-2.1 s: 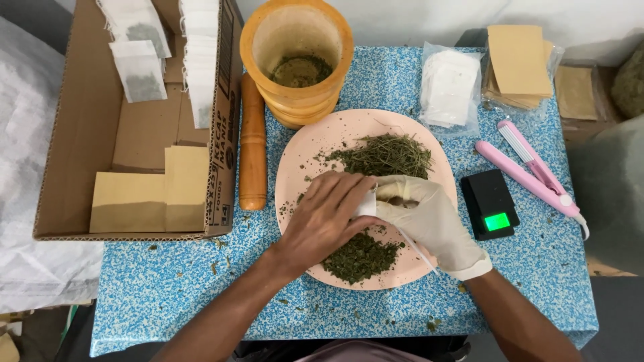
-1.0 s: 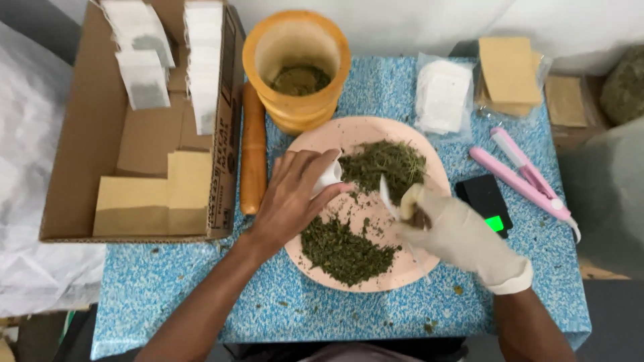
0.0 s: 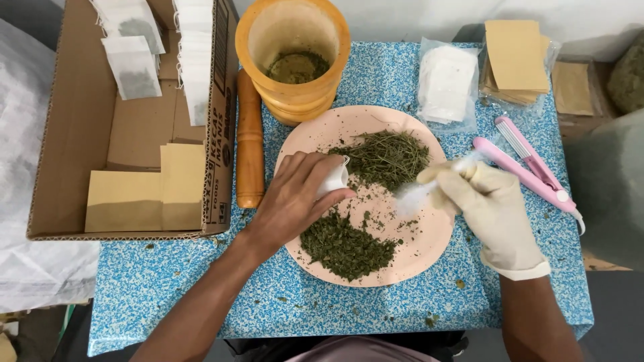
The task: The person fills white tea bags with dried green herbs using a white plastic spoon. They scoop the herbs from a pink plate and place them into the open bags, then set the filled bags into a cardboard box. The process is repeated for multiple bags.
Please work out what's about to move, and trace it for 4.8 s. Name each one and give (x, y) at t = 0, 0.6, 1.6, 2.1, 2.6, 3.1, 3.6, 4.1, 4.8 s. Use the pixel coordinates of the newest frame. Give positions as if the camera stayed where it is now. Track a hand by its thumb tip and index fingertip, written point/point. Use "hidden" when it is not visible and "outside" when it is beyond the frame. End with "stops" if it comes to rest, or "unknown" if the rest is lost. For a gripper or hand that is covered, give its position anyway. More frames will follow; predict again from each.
white plastic spoon: (427, 188) (420, 211) (412, 189) (407, 180) (389, 174) (377, 188) (389, 182) (370, 199) (373, 200)
white drawstring tea bag: (334, 179) (337, 182) (343, 195) (351, 199) (349, 193) (346, 191) (343, 187) stops
left hand: (350, 199)/(341, 158) (353, 202)/(349, 165) (360, 220)/(359, 171) (372, 223)/(364, 172) (367, 211)/(355, 170) (363, 206)/(350, 167) (361, 202)/(348, 161) stops
right hand: (439, 176)/(452, 210) (416, 193)/(410, 198) (424, 162)/(412, 170) (424, 161)/(413, 161) (404, 151)/(393, 163) (392, 168)/(384, 171) (399, 159)/(391, 172) (374, 185)/(364, 196) (378, 179)/(367, 190)

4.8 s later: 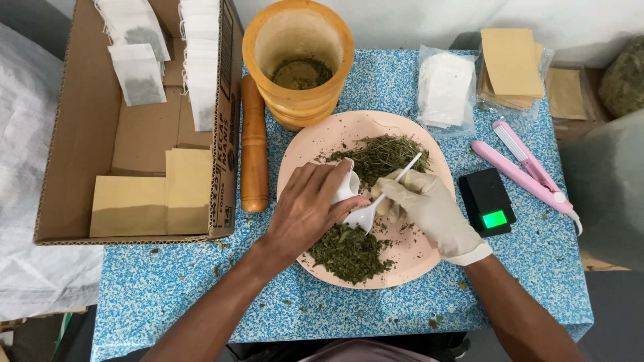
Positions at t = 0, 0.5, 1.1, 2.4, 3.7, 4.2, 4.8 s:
white plastic spoon: (377, 202) (413, 188) (403, 178) (401, 189) (377, 206) (388, 199) (413, 174)
white drawstring tea bag: (346, 186) (347, 187) (357, 197) (353, 186) (352, 185) (347, 181) (353, 192)
left hand: (366, 201)/(352, 163) (365, 204)/(349, 163) (379, 222)/(367, 178) (369, 202)/(360, 163) (366, 200)/(357, 164) (359, 197)/(352, 165) (369, 210)/(363, 172)
right hand: (382, 181)/(371, 192) (425, 157)/(414, 171) (417, 156)/(405, 165) (408, 188)/(416, 183) (383, 185)/(370, 197) (399, 172)/(388, 185) (438, 150)/(424, 158)

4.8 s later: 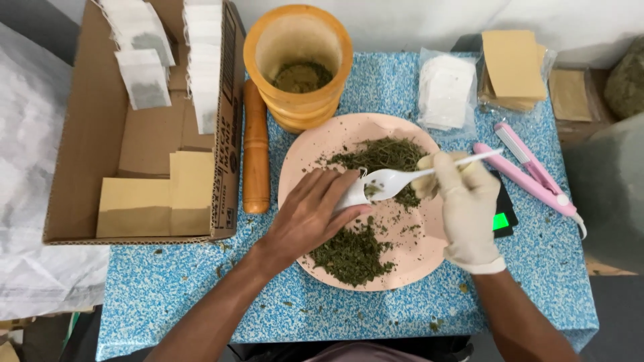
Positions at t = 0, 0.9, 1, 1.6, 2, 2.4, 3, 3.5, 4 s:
white plastic spoon: (412, 176) (404, 184) (401, 188) (392, 203) (401, 196) (426, 177) (400, 185) (394, 210) (400, 177)
white drawstring tea bag: (352, 194) (348, 184) (349, 184) (350, 185) (350, 187) (356, 193) (352, 191) (349, 190) (339, 175)
left hand: (368, 212)/(362, 174) (362, 199)/(353, 165) (362, 201)/(353, 167) (362, 201)/(355, 168) (362, 202)/(356, 170) (368, 210)/(364, 173) (364, 209)/(359, 170) (358, 206)/(357, 168) (352, 192)/(340, 158)
right hand: (437, 153)/(423, 161) (419, 160)/(401, 174) (417, 165)/(400, 180) (400, 177)/(387, 194) (411, 166)/(399, 186) (450, 142)/(430, 161) (428, 179)/(409, 177) (411, 220)/(398, 209) (424, 168)/(404, 167)

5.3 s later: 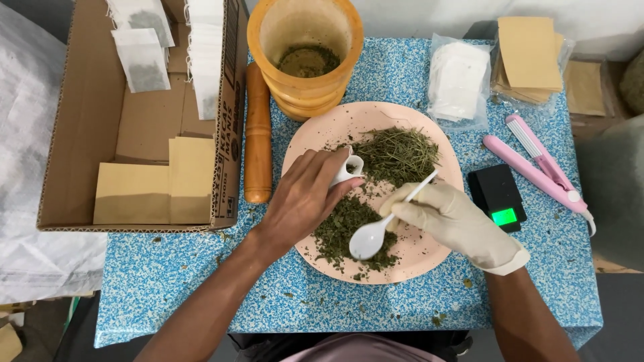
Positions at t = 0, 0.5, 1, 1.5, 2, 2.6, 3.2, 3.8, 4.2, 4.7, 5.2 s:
white plastic spoon: (384, 222) (370, 232) (384, 235) (377, 211) (405, 205) (415, 194) (437, 164) (412, 170) (402, 179) (422, 172) (399, 166)
white drawstring tea bag: (348, 169) (350, 169) (350, 169) (350, 170) (351, 172) (351, 173) (356, 181) (354, 180) (353, 181) (355, 179) (350, 172)
left hand: (360, 185)/(352, 151) (361, 185)/(356, 153) (361, 186)/(356, 154) (361, 187)/(356, 156) (362, 188)/(356, 156) (363, 189)/(357, 156) (366, 195)/(365, 163) (368, 199)/(364, 163) (369, 198)/(363, 159) (369, 198)/(359, 159) (361, 186)/(355, 153)
right hand: (394, 206)/(379, 214) (379, 214)/(363, 224) (388, 220)/(375, 229) (388, 197)/(372, 203) (407, 181)/(399, 194) (426, 167)/(411, 180) (464, 143)/(445, 152) (440, 161)/(420, 158) (421, 176)/(403, 168) (436, 170)/(426, 161) (415, 154)/(398, 158)

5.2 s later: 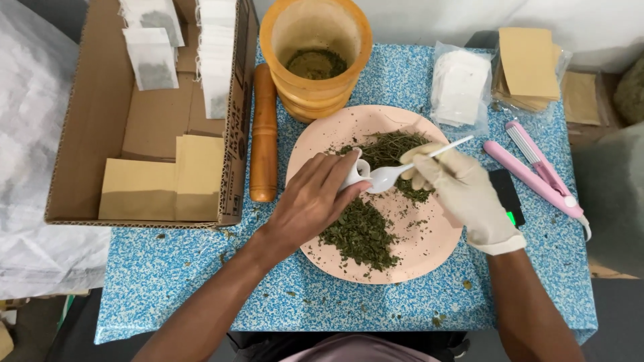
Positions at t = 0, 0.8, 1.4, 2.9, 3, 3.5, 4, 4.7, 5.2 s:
white plastic spoon: (404, 168) (395, 182) (431, 157) (399, 191) (401, 189) (416, 186) (435, 162) (415, 167) (407, 180)
white drawstring tea bag: (356, 173) (358, 176) (361, 181) (359, 176) (359, 176) (359, 175) (366, 184) (357, 184) (356, 182)
left hand: (367, 187)/(361, 154) (369, 187)/(363, 156) (371, 196)/(368, 159) (370, 189)/(366, 157) (369, 190)/(365, 158) (370, 189)/(366, 157) (374, 199)/(375, 164) (356, 185)/(358, 150) (336, 171)/(354, 145)
right hand: (420, 157)/(402, 160) (404, 166)/(389, 174) (453, 139)/(437, 145) (411, 173)/(394, 184) (414, 169)/(396, 180) (431, 162)/(412, 170) (459, 143)/(440, 152) (437, 165)/(420, 156) (427, 176)/(417, 166)

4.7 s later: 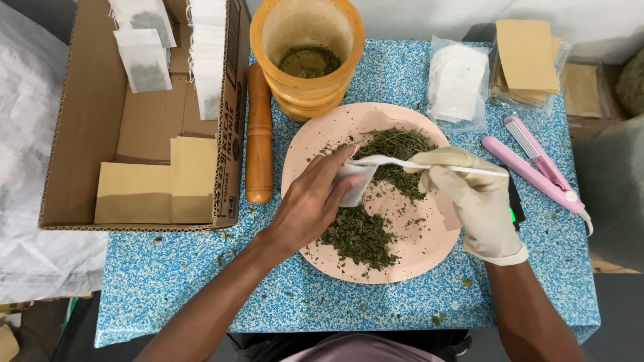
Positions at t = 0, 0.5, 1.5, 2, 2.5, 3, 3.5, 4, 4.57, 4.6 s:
white plastic spoon: (411, 165) (403, 178) (391, 225) stops
white drawstring tea bag: (353, 183) (352, 181) (348, 182) (355, 188) (354, 187) (353, 190) (354, 195) (368, 167) (375, 176) (378, 174)
left hand: (352, 184)/(353, 149) (331, 170)/(349, 144) (327, 172)/(350, 154) (342, 175)/(354, 156) (342, 171)/(353, 151) (342, 175)/(353, 152) (348, 180)/(358, 156) (344, 174)/(345, 147) (355, 189)/(366, 180) (355, 188)/(367, 184)
right hand: (433, 162)/(416, 154) (424, 173)/(414, 163) (411, 235)/(396, 194) (370, 171)/(366, 151) (371, 184)/(368, 165) (372, 194)/(362, 173) (369, 194)/(359, 179) (386, 171)/(387, 157) stops

